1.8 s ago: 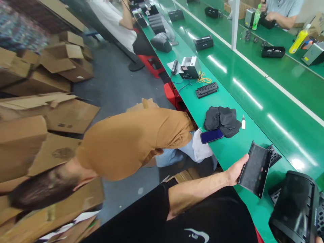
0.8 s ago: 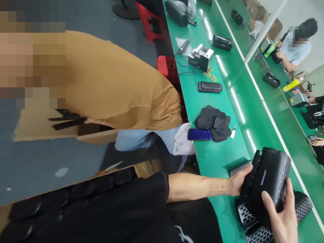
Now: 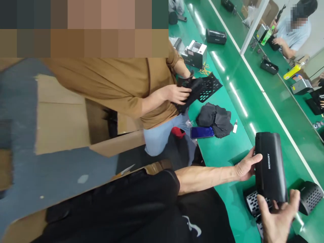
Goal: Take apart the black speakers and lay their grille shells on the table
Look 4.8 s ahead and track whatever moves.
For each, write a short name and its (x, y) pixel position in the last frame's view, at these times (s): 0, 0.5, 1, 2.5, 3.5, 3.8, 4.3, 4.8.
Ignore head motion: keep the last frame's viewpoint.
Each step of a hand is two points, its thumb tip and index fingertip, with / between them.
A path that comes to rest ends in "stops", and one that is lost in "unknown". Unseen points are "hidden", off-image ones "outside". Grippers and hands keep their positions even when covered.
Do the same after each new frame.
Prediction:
black cylindrical speaker: (270, 169) (280, 183) (280, 182) (235, 198) (220, 198) (220, 197) (225, 191) (234, 181)
left hand: (263, 157)/(265, 149) (268, 160)/(279, 134) (259, 157)/(264, 148) (238, 169)/(234, 167) (221, 172)/(215, 175) (217, 174)/(219, 170) (218, 170)/(222, 164) (223, 153)/(225, 147)
right hand: (260, 187)/(294, 183) (278, 208)/(303, 202) (285, 208)/(311, 200) (250, 202)/(244, 201) (232, 199)/(229, 202) (234, 202)/(234, 199) (235, 201)/(238, 195) (241, 194)/(244, 189)

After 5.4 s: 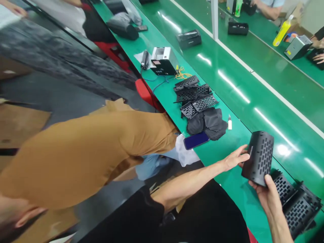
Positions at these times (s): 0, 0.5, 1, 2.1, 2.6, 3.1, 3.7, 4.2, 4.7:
black cylindrical speaker: (258, 157) hidden hidden hidden hidden hidden (305, 158) stops
black perforated grille shell: (254, 161) (254, 161) (254, 161) (254, 161) (254, 161) (254, 161) (250, 159) (235, 191) (230, 189)
black mesh cloth piece: hidden hidden (213, 126) (219, 128) (216, 128) (221, 159) (238, 199) (233, 208) (229, 189)
left hand: (250, 160)/(251, 151) (217, 139)/(217, 141) (210, 124)/(210, 126) (223, 132)/(222, 136) unknown

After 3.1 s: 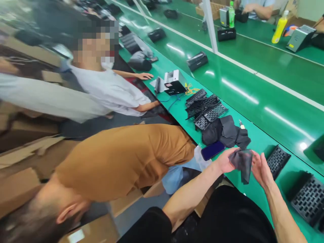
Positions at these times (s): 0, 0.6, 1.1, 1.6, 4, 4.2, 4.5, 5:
black perforated grille shell: (277, 161) (273, 161) (264, 198) (258, 196) (260, 196) (251, 222) (233, 220) (220, 228)
black mesh cloth piece: (242, 164) (269, 207) (266, 217) (257, 196) (261, 192) (253, 214) (233, 215) (222, 221)
right hand: (260, 153)/(250, 156) (276, 206)/(273, 208) (267, 232)/(268, 238) (261, 190)/(263, 190) (279, 189)/(279, 177) unknown

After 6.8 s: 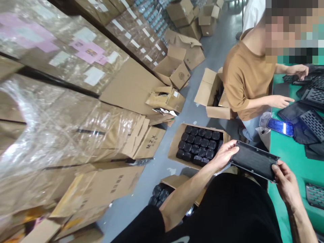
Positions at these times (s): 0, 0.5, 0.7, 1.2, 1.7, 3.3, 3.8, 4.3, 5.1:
black perforated grille shell: (255, 161) (255, 162) (257, 162) (283, 178) (291, 191) (283, 181) (274, 171) (220, 149) (194, 198)
black mesh cloth piece: (255, 161) (255, 162) (257, 162) (283, 178) (291, 191) (283, 181) (274, 171) (220, 149) (194, 198)
left hand: (242, 148)/(241, 148) (241, 150)/(244, 144) (242, 148)/(246, 144) (274, 155)/(278, 151) (284, 167)/(286, 162) (271, 163)/(274, 154) (254, 154)/(258, 147) (192, 159)/(217, 143) (173, 215)/(187, 188)
right hand: (273, 165)/(273, 164) (275, 168)/(276, 166) (277, 169)/(278, 169) (304, 199)/(308, 199) (312, 218)/(312, 217) (307, 200)/(305, 200) unknown

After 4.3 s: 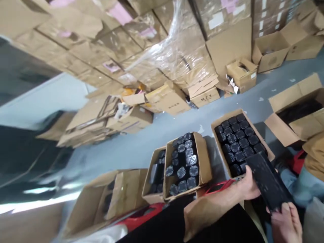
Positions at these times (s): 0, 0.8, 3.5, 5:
black perforated grille shell: (268, 181) (209, 183) outside hidden
black mesh cloth piece: (268, 181) (209, 183) hidden hidden
left hand: (242, 165)/(273, 175) (190, 175)/(209, 167) unknown
right hand: (277, 199)/(278, 200) (247, 157)/(250, 150) unknown

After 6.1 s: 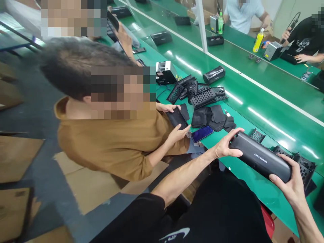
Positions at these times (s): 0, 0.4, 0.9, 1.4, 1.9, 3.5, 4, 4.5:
black cylindrical speaker: (260, 157) (252, 164) (247, 166) (252, 166) (248, 158) hidden hidden hidden
black perforated grille shell: (257, 136) (257, 136) (257, 136) (257, 136) (257, 136) hidden (255, 142) (255, 142)
left hand: (242, 156)/(244, 131) (240, 149)/(241, 141) (239, 156)/(238, 140) (243, 155)/(244, 139) (238, 143)/(238, 133) (234, 157)/(240, 147) (215, 180)/(218, 181) (214, 176)/(216, 178)
right hand: (270, 173)/(280, 157) (266, 172)/(268, 162) (264, 174)/(260, 169) (268, 174)/(262, 170) (268, 169)/(263, 162) unknown

